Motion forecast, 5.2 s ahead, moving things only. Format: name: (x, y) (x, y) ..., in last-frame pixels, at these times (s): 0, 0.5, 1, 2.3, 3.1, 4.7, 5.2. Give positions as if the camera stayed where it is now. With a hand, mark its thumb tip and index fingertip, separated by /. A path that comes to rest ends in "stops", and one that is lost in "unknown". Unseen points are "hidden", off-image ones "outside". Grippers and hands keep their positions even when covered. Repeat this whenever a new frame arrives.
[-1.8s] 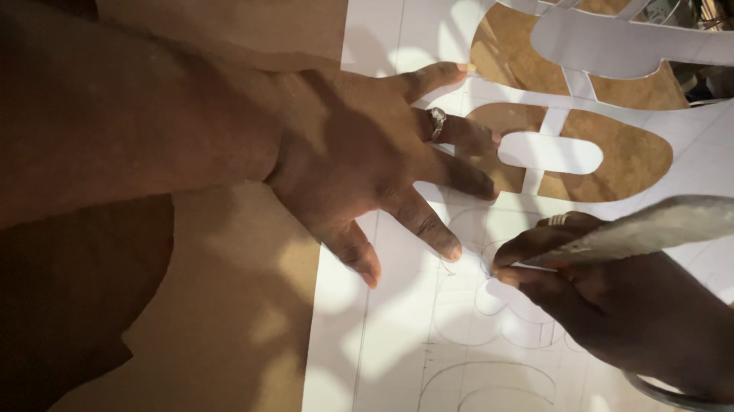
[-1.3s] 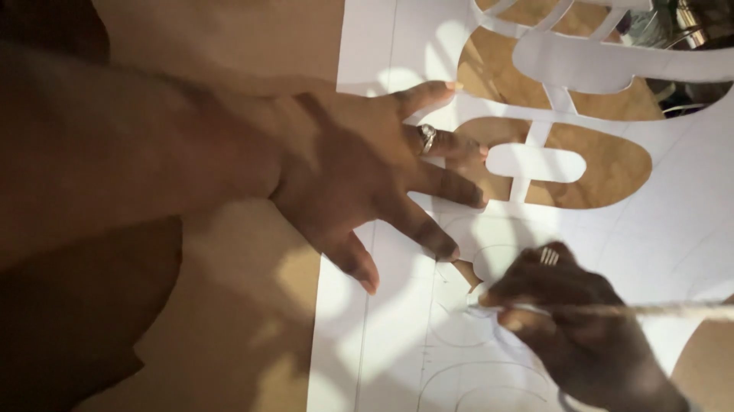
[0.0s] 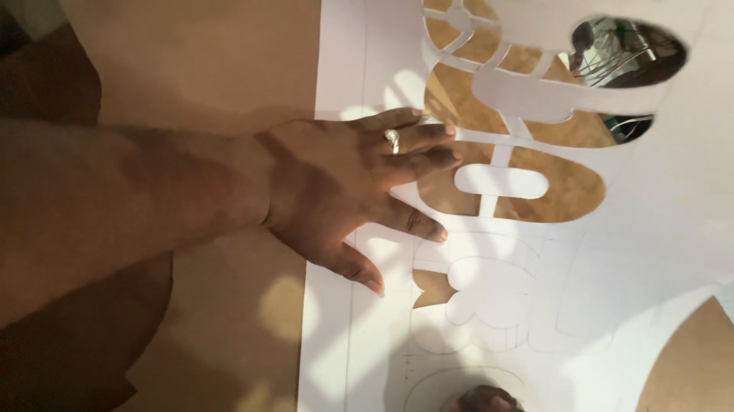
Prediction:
large white paper stencil sheet: (614, 159) (614, 159) (638, 157) (547, 190) stops
left hand: (376, 292)/(438, 235) (374, 277)/(440, 229) (389, 285)/(476, 234) (464, 321)/(524, 300) (472, 316)/(515, 289) (459, 320)/(517, 299) (458, 329)/(514, 299)

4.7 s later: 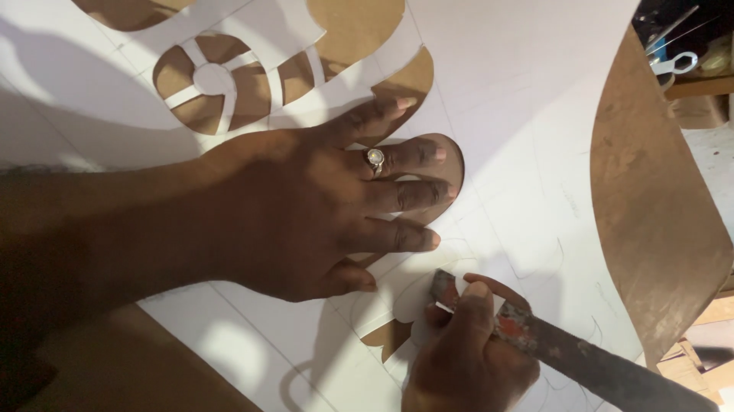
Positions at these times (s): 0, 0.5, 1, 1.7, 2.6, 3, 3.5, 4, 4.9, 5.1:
long flat metal cutting blade: hidden (558, 353) (556, 353) (548, 355) (536, 358) (528, 360) (553, 331) (555, 329) (562, 326) (561, 326)
left hand: (371, 286)/(423, 250) (372, 294)/(423, 250) (377, 299)/(422, 248) (371, 295)/(420, 247) (373, 301)/(425, 245) (372, 299)/(424, 246) (374, 280)/(423, 231) (373, 283)/(427, 227) (375, 283)/(425, 232) (375, 283)/(426, 233)

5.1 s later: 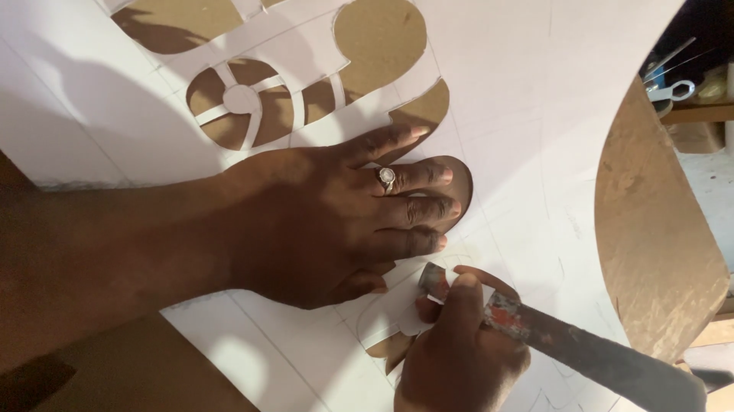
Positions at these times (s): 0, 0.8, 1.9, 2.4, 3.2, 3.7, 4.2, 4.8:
long flat metal cutting blade: (562, 341) (545, 345) (519, 356) (506, 361) (490, 366) (484, 363) (507, 378) (522, 365)
left hand: (385, 293)/(435, 247) (390, 288)/(432, 245) (392, 274)/(431, 250) (389, 276)/(435, 251) (382, 292)/(434, 247) (378, 287)/(438, 248) (387, 287)/(436, 251) (390, 285)/(437, 244)
right hand: (468, 282)/(453, 275) (446, 284)/(433, 282) (419, 293)/(411, 293) (407, 308)/(403, 306) (388, 323)/(385, 323) (380, 332)/(379, 319) (403, 348)/(401, 339) (446, 312)/(444, 309)

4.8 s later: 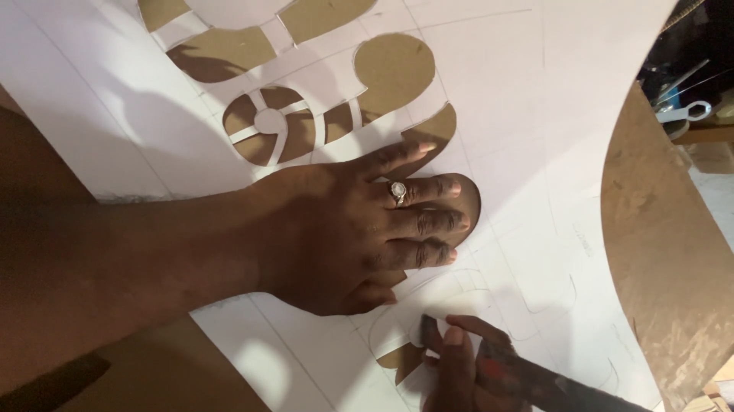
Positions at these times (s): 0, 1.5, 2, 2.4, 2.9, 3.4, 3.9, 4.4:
long flat metal cutting blade: (533, 381) (595, 342) (584, 332) (600, 324) (624, 312) (624, 301) (633, 276) (620, 281)
curved white paper cutout: (405, 308) (438, 319) (470, 318) hidden hidden hidden hidden hidden
left hand: (401, 293)/(446, 255) (391, 307)/(453, 246) (389, 301)/(450, 262) (390, 313)/(449, 263) (396, 310)/(450, 257) (401, 296)/(461, 246) (392, 310)/(459, 251) (391, 305)/(455, 252)
right hand: (456, 325)/(455, 322) (522, 307)/(487, 282) (531, 344)/(495, 324) unknown

